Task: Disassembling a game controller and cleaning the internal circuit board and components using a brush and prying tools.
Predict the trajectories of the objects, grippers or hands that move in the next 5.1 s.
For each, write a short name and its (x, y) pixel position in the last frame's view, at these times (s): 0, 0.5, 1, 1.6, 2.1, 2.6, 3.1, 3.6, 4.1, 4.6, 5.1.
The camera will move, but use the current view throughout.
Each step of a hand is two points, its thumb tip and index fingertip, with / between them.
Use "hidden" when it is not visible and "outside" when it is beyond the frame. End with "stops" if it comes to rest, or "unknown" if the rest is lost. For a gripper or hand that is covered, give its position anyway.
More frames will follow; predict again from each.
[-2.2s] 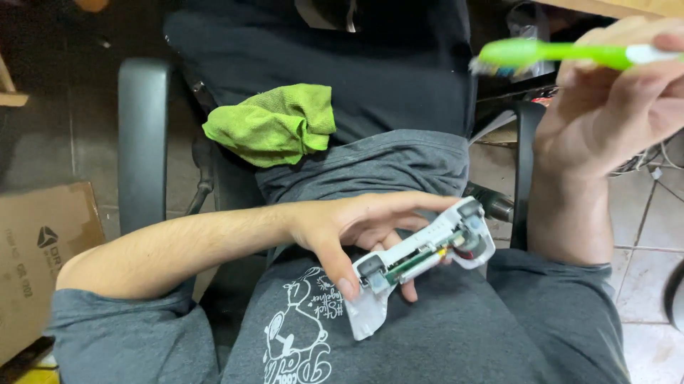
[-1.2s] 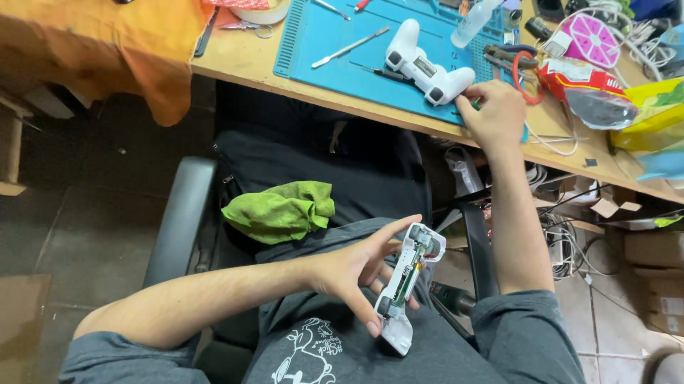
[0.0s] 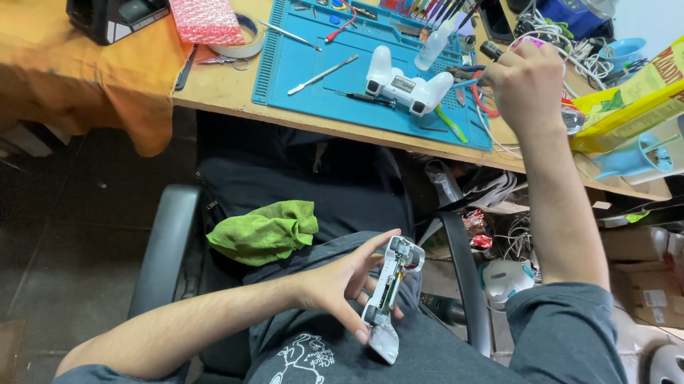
blue double-ended pry tool: (472, 82) (497, 75) (508, 118) (447, 221) (475, 257) (486, 274) (489, 266) (486, 307) (478, 306) (474, 301) (477, 309)
left hand: (362, 338)/(402, 231) (362, 337)/(402, 231) (361, 335)/(398, 230) (361, 347)/(399, 239) (367, 350)/(398, 240) (373, 349)/(400, 243) (376, 349)/(395, 244) (376, 345)/(392, 241) stops
right hand: (505, 66)/(490, 79) (558, 61)/(543, 64) (456, 156)/(463, 145) (466, 220)/(457, 212) (497, 235)/(489, 231) (510, 267)/(492, 274) (466, 285)/(474, 269) (442, 323)/(462, 297) (437, 324)/(454, 296) (436, 317)/(453, 291) (436, 323)/(459, 299)

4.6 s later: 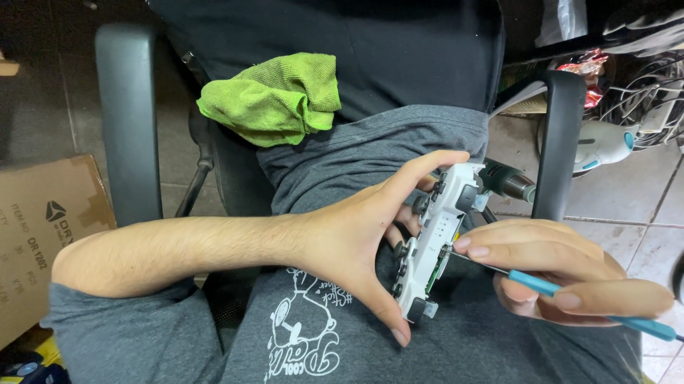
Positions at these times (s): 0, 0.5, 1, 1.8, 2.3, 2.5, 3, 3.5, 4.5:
right hand: (502, 285)/(557, 289) (499, 290)/(561, 294) (505, 284)/(522, 274) (507, 294)/(560, 295) (511, 289)/(569, 289) (505, 288)/(556, 278) (514, 292)/(571, 290) (506, 287)/(565, 293) (506, 281)/(570, 285)

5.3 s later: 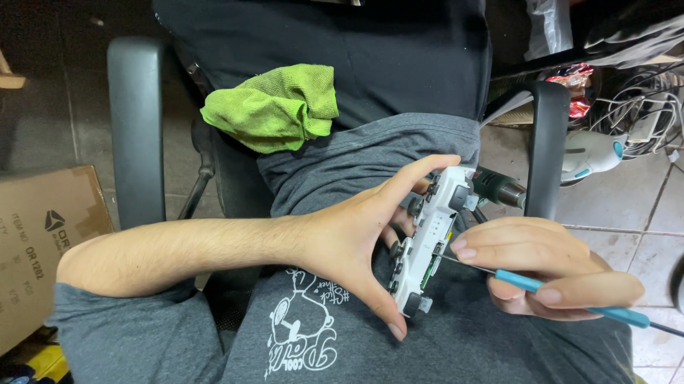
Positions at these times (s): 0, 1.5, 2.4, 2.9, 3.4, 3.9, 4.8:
opened white controller with circuit board: (431, 241) (431, 234) (422, 236) (421, 238) (432, 230) (426, 244) (386, 282)
blue double-ended pry tool: (570, 297) (561, 239) (419, 138) (434, 139) outside outside hidden
left hand: (396, 335)/(451, 158) (401, 322)/(452, 156) (389, 287)/(443, 200) (387, 287)/(442, 200) (392, 285)/(455, 158) (377, 288)/(467, 165) (318, 286)/(457, 248)
right hand: (501, 292)/(553, 290) (489, 259)/(512, 240) (412, 193)/(410, 164) (424, 194)/(420, 163) outside outside (574, 90)/(558, 76)

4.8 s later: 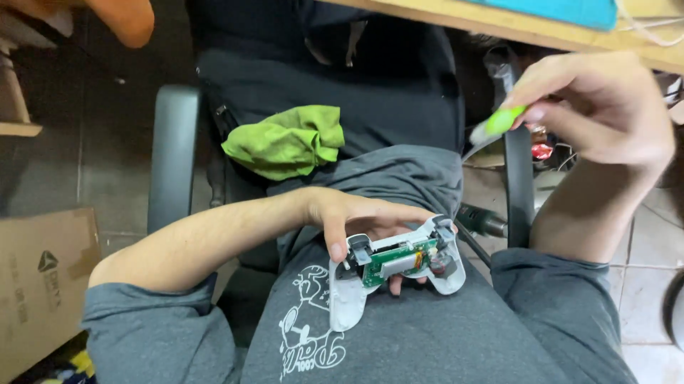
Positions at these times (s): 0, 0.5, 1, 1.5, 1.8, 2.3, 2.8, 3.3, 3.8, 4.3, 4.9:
green toothbrush: (515, 113) (410, 203) (397, 223) (414, 201) (417, 216) (420, 216) (413, 218) (408, 214) (411, 210) (436, 203) (394, 209)
left hand: (341, 261)/(452, 238) (339, 270)/(424, 268) (337, 276)/(433, 261) (338, 274)/(448, 252) (338, 276)/(436, 256) (336, 281)/(429, 263) (337, 278)/(440, 258) (338, 280)/(433, 266) (338, 281)/(428, 272) (342, 273)/(450, 248) (342, 275)/(443, 251)
right hand: (525, 106)/(512, 97) (405, 227)/(410, 210) (393, 224)/(407, 208) (408, 205)/(426, 190) (412, 221)/(425, 199) (413, 226)/(423, 204) (411, 225)/(421, 203) (405, 227)/(417, 206) (409, 227)/(420, 206) (433, 218)/(448, 200) (395, 219)/(406, 200)

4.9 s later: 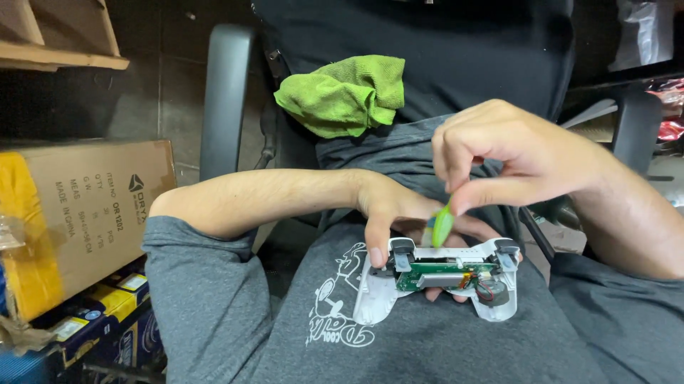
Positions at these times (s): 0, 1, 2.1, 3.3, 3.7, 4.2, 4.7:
green toothbrush: (449, 208) (436, 220) (441, 223) (500, 257) (489, 246) (480, 239) (483, 207)
opened white controller with circuit board: (440, 274) (437, 275) (439, 274) (433, 289) (438, 281) (439, 280) (445, 278)
left hand: (377, 267)/(500, 255) (376, 269)/(485, 256) (376, 269)/(479, 266) (391, 289)/(469, 268) (398, 280)/(486, 261) (399, 279)/(475, 264) (394, 276)/(500, 260)
right hand: (447, 221)/(465, 198) (440, 221)/(464, 198) (446, 223)/(471, 205) (449, 274)/(433, 269) (433, 274)/(444, 271) (432, 273)/(448, 271) (498, 275)/(447, 212)

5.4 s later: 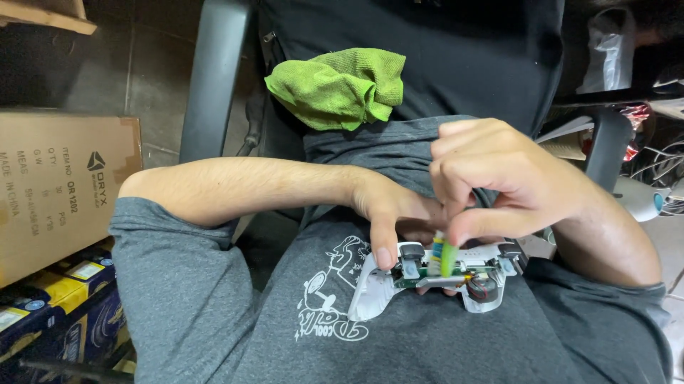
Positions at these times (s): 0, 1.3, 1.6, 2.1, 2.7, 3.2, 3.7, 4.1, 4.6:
green toothbrush: (450, 239) (437, 246) (443, 241) (433, 240) (443, 197) (478, 242) (473, 232) (470, 230) (448, 227)
left hand: (384, 270)/(458, 269) (380, 273)/(455, 276) (381, 270)/(461, 275) (378, 271)/(442, 283) (381, 270)/(483, 263) (382, 269)/(438, 274) (384, 263)/(431, 274) (384, 265)/(433, 276) (385, 262)/(437, 277)
right hand: (449, 245)/(468, 220) (444, 249)/(455, 214) (444, 246)/(465, 208) (438, 248)/(454, 212) (446, 216)/(467, 186) (430, 266)/(430, 261) (424, 253)/(438, 261) (427, 263)/(439, 262) (445, 250)/(437, 255)

